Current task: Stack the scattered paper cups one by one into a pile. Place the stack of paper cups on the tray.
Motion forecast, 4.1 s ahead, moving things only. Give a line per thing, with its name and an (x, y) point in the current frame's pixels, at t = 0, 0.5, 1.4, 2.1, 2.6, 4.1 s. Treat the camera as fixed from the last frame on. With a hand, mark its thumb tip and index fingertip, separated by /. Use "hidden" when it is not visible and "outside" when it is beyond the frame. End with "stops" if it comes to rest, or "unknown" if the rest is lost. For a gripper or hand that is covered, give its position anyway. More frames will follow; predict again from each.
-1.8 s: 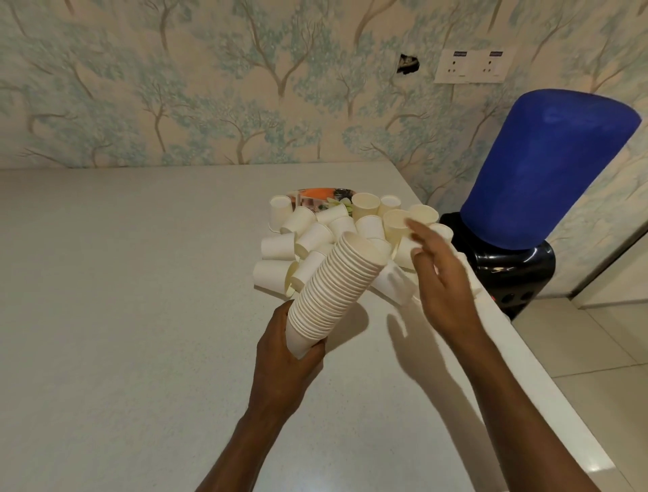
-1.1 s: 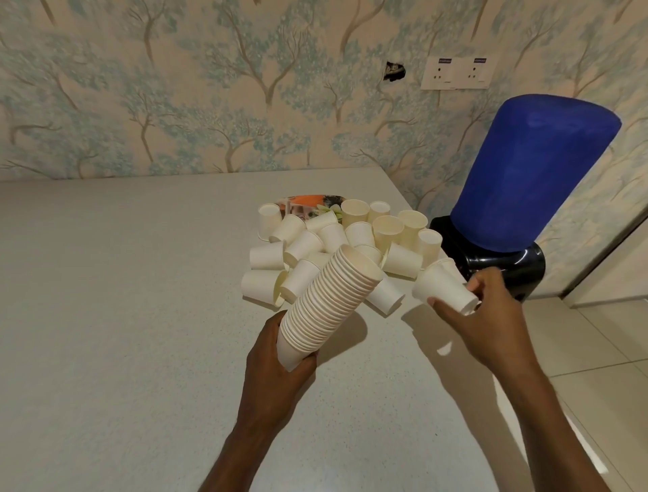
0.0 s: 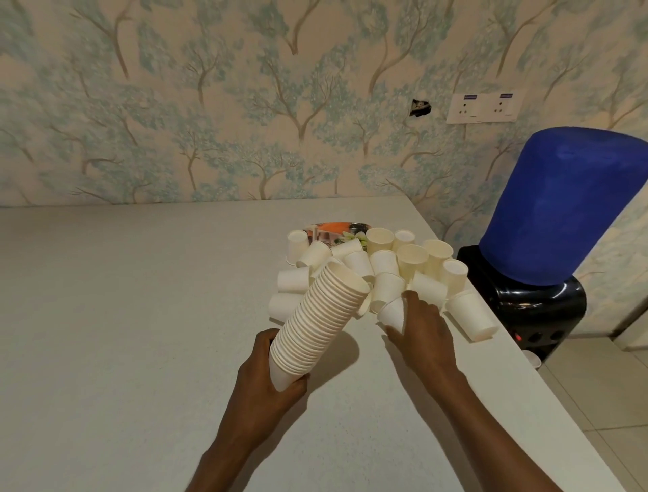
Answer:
tall stack of paper cups: (317, 325) (323, 321) (325, 189) (352, 201) (357, 199) (351, 200)
white paper cup: (394, 314) (404, 256) hidden hidden hidden hidden
white paper cup: (298, 244) (298, 244) hidden hidden hidden (250, 232)
white paper cup: (314, 255) (314, 255) (314, 255) (314, 255) (314, 255) (279, 214)
left hand: (310, 376)/(293, 336) (316, 368)/(298, 326) (320, 210)/(300, 175) (360, 182)/(339, 152) (365, 192)/(344, 169) (245, 241)/(253, 236)
right hand: (381, 331)/(403, 301) (403, 264)/(414, 222) (366, 178)/(361, 175) (362, 203)/(365, 221) (374, 193)/(374, 207) (291, 209)/(291, 198)

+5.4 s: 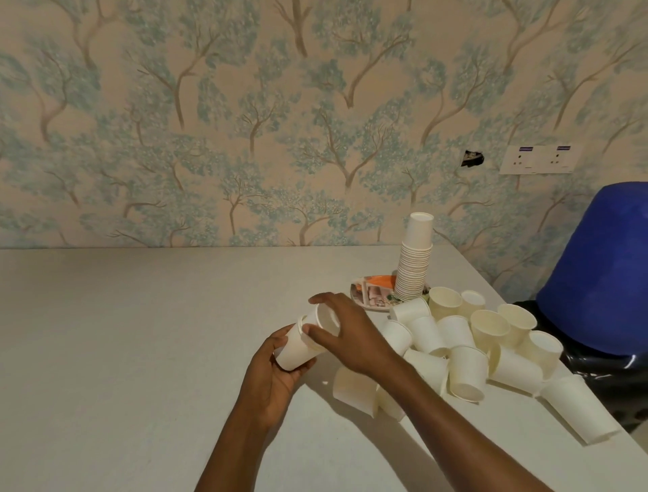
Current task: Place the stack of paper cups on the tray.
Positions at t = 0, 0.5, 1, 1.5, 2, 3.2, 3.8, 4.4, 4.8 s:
white paper cup: (297, 349) (277, 370) (275, 398) (294, 408) (284, 399) (307, 415) (342, 423) (351, 410) (356, 398)
white paper cup: (355, 391) (350, 387) (333, 351) (305, 374) hidden hidden hidden hidden hidden
white paper cup: (391, 403) (391, 403) (391, 403) (391, 403) (391, 403) (384, 389) (368, 377) hidden hidden
white paper cup: (426, 371) (426, 371) (426, 371) (426, 371) (426, 371) (426, 371) (426, 371) (417, 373) (415, 354)
left hand: (289, 339)/(298, 329) (264, 367)/(270, 355) (262, 394)/(270, 377) (283, 397)/(293, 381) (270, 395)/(278, 378) (292, 409)/(295, 394) (335, 410)/(338, 396) (338, 401)/(339, 390) (348, 390)/(350, 377)
right hand: (306, 329)/(310, 301) (340, 410)/(343, 347) (329, 382)/(335, 337) (309, 388)/(304, 346) (363, 345)/(380, 315) (373, 399)/(393, 357) (369, 411)/(374, 361) (424, 393)/(421, 350) (415, 367)/(418, 329)

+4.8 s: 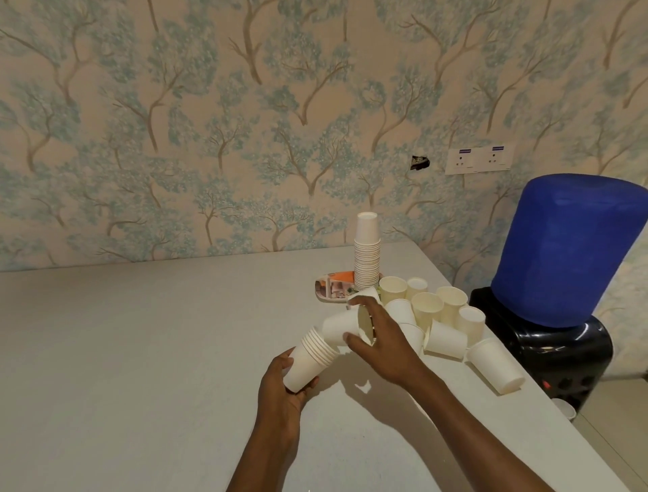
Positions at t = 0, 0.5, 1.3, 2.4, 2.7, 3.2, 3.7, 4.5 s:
white paper cup: (304, 369) (313, 354) (300, 334) (302, 335) (301, 337) (321, 351) (326, 368) (373, 379)
white paper cup: (347, 327) (332, 322) hidden hidden hidden hidden hidden hidden
white paper cup: (364, 296) (364, 296) (339, 283) hidden hidden hidden hidden hidden
white paper cup: (374, 317) (374, 317) hidden (372, 309) (362, 291) (340, 315) hidden hidden
left hand: (295, 362)/(300, 354) (304, 345)/(310, 340) (292, 328)/(290, 322) (294, 327)/(291, 322) (293, 330)/(291, 324) (313, 342)/(310, 336) (318, 357)/(314, 352) (367, 369)/(364, 361)
right hand: (343, 335)/(348, 305) (339, 314)/(337, 299) (330, 289)/(343, 267) (354, 322)/(357, 294) (354, 290)/(366, 272) (344, 322)/(344, 305) (381, 346)/(396, 322) (408, 349)/(414, 333)

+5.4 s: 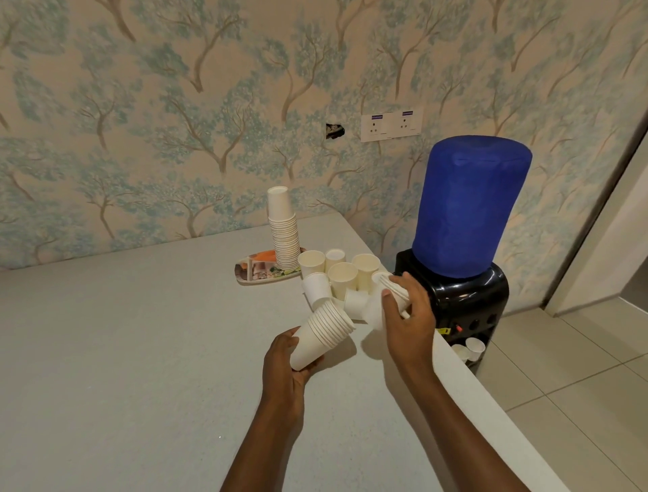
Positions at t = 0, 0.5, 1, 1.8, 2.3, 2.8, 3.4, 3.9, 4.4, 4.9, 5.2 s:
white paper cup: (307, 350) (303, 345) (279, 339) (252, 326) (235, 328) (249, 322) (242, 317) (241, 314) (251, 315) stops
short stack of paper cups: (386, 299) (334, 309) hidden hidden hidden hidden hidden hidden hidden hidden hidden
white paper cup: (356, 304) (356, 304) (348, 313) (284, 285) hidden hidden hidden hidden hidden hidden hidden
white paper cup: (317, 288) (317, 288) (317, 288) (310, 283) (306, 279) (288, 266) hidden hidden hidden hidden hidden
white paper cup: (311, 263) (311, 263) (311, 263) (311, 263) (311, 263) (311, 263) (310, 258) (279, 253) hidden hidden hidden
white paper cup: (335, 258) (335, 258) (335, 258) (335, 258) (335, 258) (335, 258) (335, 258) (335, 258) (331, 255) (325, 253) (302, 227)
left hand: (299, 341)/(299, 334) (295, 337)/(294, 329) (268, 332)/(268, 324) (242, 319)/(240, 313) (226, 321)/(227, 314) (242, 315)/(242, 307) (232, 307)/(232, 303) (231, 306)/(232, 302) (241, 305)/(242, 301) stops
right hand: (381, 295)/(393, 277) (336, 317)/(350, 296) (334, 324)/(340, 295) (301, 280)/(299, 266) (298, 296)/(299, 282) (288, 270)/(291, 252) (296, 263)/(298, 244) (278, 240)/(274, 229) (298, 245)/(307, 234) (315, 259)/(316, 243) (292, 228)/(311, 211)

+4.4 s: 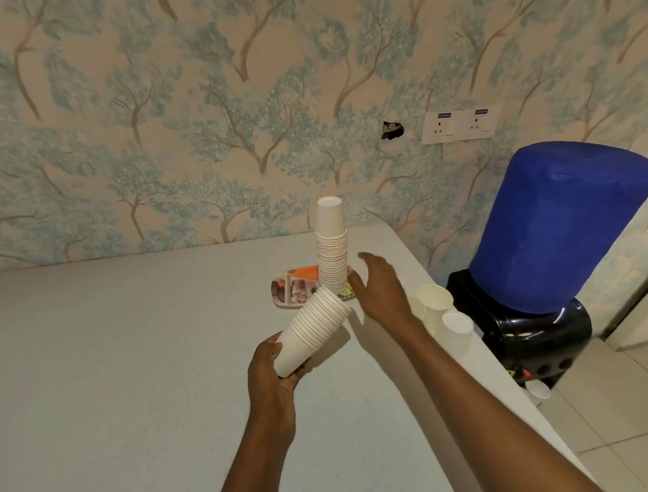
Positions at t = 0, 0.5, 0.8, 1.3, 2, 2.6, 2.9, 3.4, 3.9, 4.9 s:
white paper cup: (292, 356) (289, 353) (293, 353) (313, 357) (297, 363) (323, 366) (335, 379) (348, 391) (367, 395) (345, 370)
white paper cup: (388, 284) (382, 281) (364, 254) (352, 293) hidden hidden hidden hidden hidden hidden
white paper cup: (415, 308) (415, 308) (415, 308) (415, 308) (407, 314) (368, 312) hidden hidden hidden hidden
white paper cup: (454, 334) (454, 334) (454, 334) (454, 334) (454, 334) (454, 334) (464, 333) (457, 320) (430, 314) hidden
left hand: (282, 344)/(282, 336) (279, 342)/(278, 334) (284, 343)/(284, 336) (303, 344)/(303, 336) (286, 348)/(284, 342) (315, 352)/(312, 343) (325, 364)/(321, 354) (338, 378)/(332, 365) (354, 380)/(348, 367) (334, 360)/(326, 351)
right hand: (353, 272)/(362, 257) (368, 287)/(370, 266) (351, 256)/(374, 233) (359, 294)/(352, 279) (384, 316)/(381, 288) (372, 295)/(357, 281) (435, 312)/(459, 299) (451, 333)/(476, 318) (438, 327)/(442, 293) (424, 285)/(419, 268)

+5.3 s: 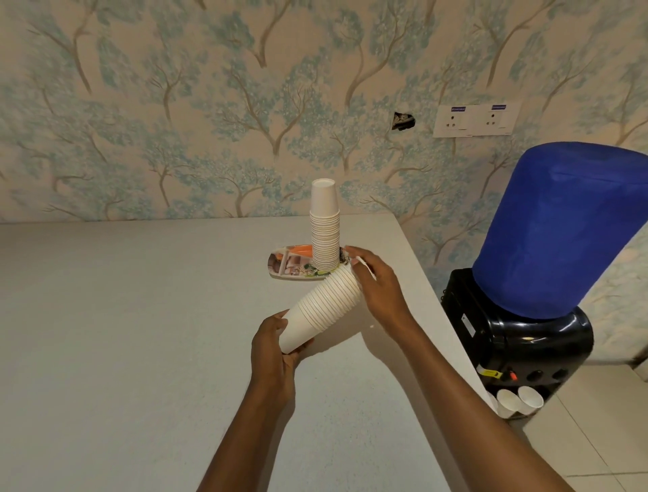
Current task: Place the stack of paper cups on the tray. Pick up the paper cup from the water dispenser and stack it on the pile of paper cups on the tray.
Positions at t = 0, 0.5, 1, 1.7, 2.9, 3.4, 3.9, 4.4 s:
white paper cup: (297, 333) (238, 291) (261, 217) (290, 215) (292, 217) (292, 217) (292, 217) hidden
left hand: (288, 322)/(286, 315) (240, 285)/(228, 276) (276, 216)/(249, 200) (303, 219)/(280, 204) (319, 372)/(293, 342) (499, 454)/(457, 401) (599, 398)/(561, 361) (518, 408)/(492, 387)
right hand: (356, 263)/(347, 247) (296, 258)/(298, 246) (295, 255)/(294, 251) (303, 248)/(310, 249) (342, 364)/(353, 325) (517, 458)/(521, 403) (606, 396)/(606, 366) (525, 411)/(514, 387)

